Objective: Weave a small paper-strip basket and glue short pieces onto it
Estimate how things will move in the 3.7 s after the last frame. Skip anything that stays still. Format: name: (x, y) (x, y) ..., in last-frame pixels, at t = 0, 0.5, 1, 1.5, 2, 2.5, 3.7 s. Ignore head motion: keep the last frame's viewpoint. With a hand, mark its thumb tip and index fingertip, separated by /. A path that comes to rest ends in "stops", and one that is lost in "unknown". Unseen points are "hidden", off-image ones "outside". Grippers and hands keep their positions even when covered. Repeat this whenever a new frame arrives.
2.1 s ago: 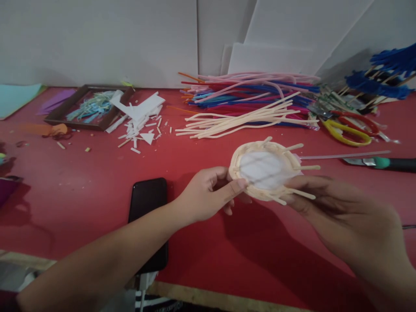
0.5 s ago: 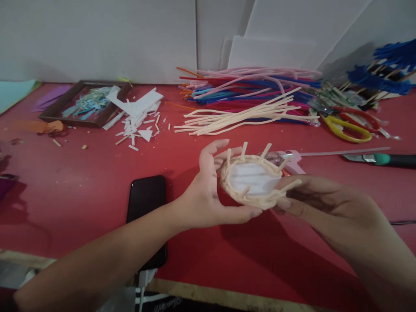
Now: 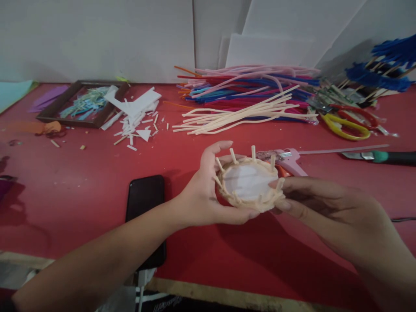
small woven cream basket: (250, 183) (255, 185) (255, 186) (252, 180) (251, 180) (249, 173) (251, 178)
left hand: (262, 221)/(235, 144) (261, 224)/(240, 154) (262, 229)/(247, 164) (264, 219)/(240, 153) (265, 221)/(245, 152) (260, 214)/(240, 141) (271, 223)/(252, 153)
right hand: (272, 201)/(269, 189) (278, 199)/(278, 184) (278, 202)/(277, 185) (277, 199)/(277, 185) (275, 201)/(275, 191) (281, 204)/(285, 196) unknown

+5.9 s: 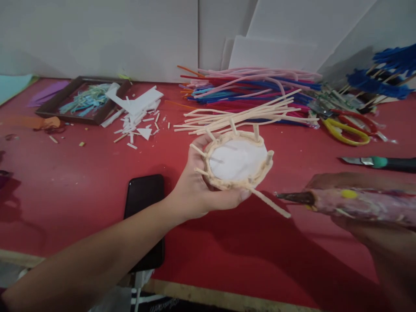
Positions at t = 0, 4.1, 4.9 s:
pink hot glue gun: (364, 205) hidden (284, 165)
left hand: (254, 195)/(222, 125) (255, 195)/(224, 124) (258, 201)/(221, 134)

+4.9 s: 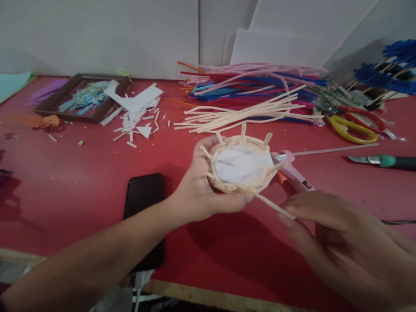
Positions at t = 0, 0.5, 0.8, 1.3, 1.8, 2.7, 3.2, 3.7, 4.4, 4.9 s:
small woven cream basket: (242, 165) (243, 165) (244, 167) (254, 179) (255, 182) (261, 204) (262, 210) (277, 178) (278, 185) (261, 174)
left hand: (261, 202)/(223, 132) (260, 198)/(223, 132) (259, 202)/(226, 136) (266, 223)/(246, 142) (264, 230)/(247, 147) (255, 253)/(256, 173) (250, 272)/(264, 182) (265, 230)/(254, 140) (280, 251)/(253, 141) (273, 229)/(242, 146)
right hand: (286, 212)/(282, 219) (292, 213)/(285, 215) (295, 208)/(284, 207) (292, 202)/(290, 202) (289, 204)/(285, 205) (288, 228)/(285, 227) (284, 231)/(284, 236) unknown

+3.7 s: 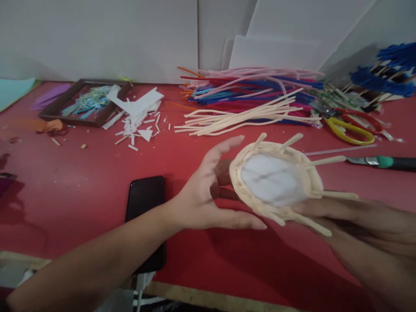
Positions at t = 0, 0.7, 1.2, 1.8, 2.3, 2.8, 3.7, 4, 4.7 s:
small woven cream basket: (274, 180) (275, 186) (259, 176) (249, 169) (243, 166) (218, 144) (243, 171) (243, 177) (251, 175)
pink hot glue gun: (286, 166) (286, 166) (286, 166) (286, 166) (286, 166) (286, 167) (336, 161) stops
left hand: (264, 231)/(252, 144) (278, 251)/(250, 145) (272, 230)/(240, 149) (261, 215)/(234, 138) (251, 207)/(229, 141) (233, 169)/(213, 139) (246, 203)/(230, 150) (247, 211)/(235, 153) (251, 212)/(249, 158)

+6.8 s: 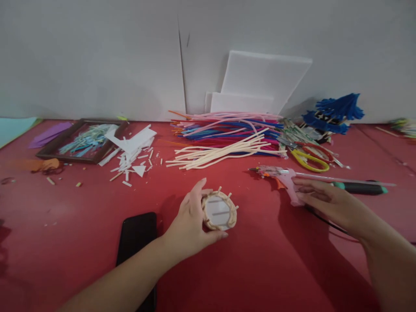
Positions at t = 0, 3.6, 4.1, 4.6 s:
small woven cream basket: (218, 211) (168, 194) stops
pink hot glue gun: (282, 178) (293, 176) stops
scissors with yellow and red handles: (304, 153) hidden hidden (325, 243)
long cream strip: hidden hidden (224, 127) (320, 195)

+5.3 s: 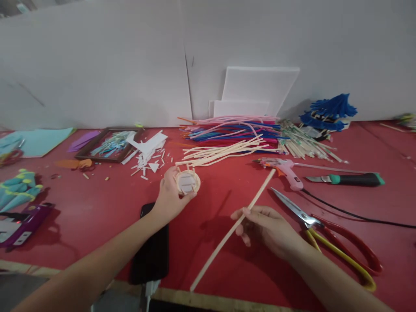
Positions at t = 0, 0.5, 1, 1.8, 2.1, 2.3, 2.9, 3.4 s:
small woven cream basket: (188, 182) (220, 186) stops
scissors with yellow and red handles: (311, 223) (311, 223) (311, 223) (311, 223) (313, 221) (310, 224) (299, 238) (276, 223)
long cream strip: (235, 227) (210, 235) (197, 236) (200, 229) (195, 230) stops
left hand: (193, 193)/(178, 168) (217, 185)/(206, 180) (223, 204)/(215, 213) stops
right hand: (242, 209)/(233, 219) (218, 214)/(209, 229) (206, 213)/(200, 230) (284, 234)/(280, 237) (330, 247)/(329, 238) unknown

